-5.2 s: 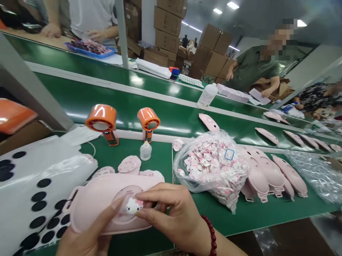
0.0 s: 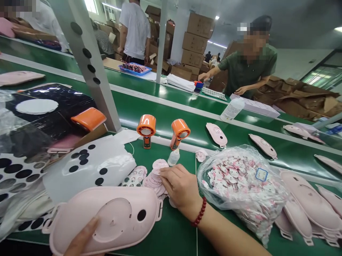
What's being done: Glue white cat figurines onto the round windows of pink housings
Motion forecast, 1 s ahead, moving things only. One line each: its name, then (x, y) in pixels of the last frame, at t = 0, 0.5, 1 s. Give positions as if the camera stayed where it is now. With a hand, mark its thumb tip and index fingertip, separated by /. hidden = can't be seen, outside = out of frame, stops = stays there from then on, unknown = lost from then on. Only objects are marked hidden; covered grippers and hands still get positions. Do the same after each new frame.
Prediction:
round pink printed disc: (160, 168) (149, 200) (151, 204)
right hand: (162, 176)/(160, 178) (148, 233)/(147, 216) (158, 194)/(160, 178)

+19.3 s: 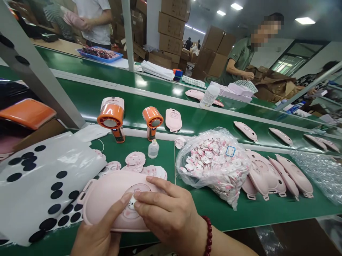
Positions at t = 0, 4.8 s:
right hand: (143, 212)/(130, 215) (150, 200)/(153, 185)

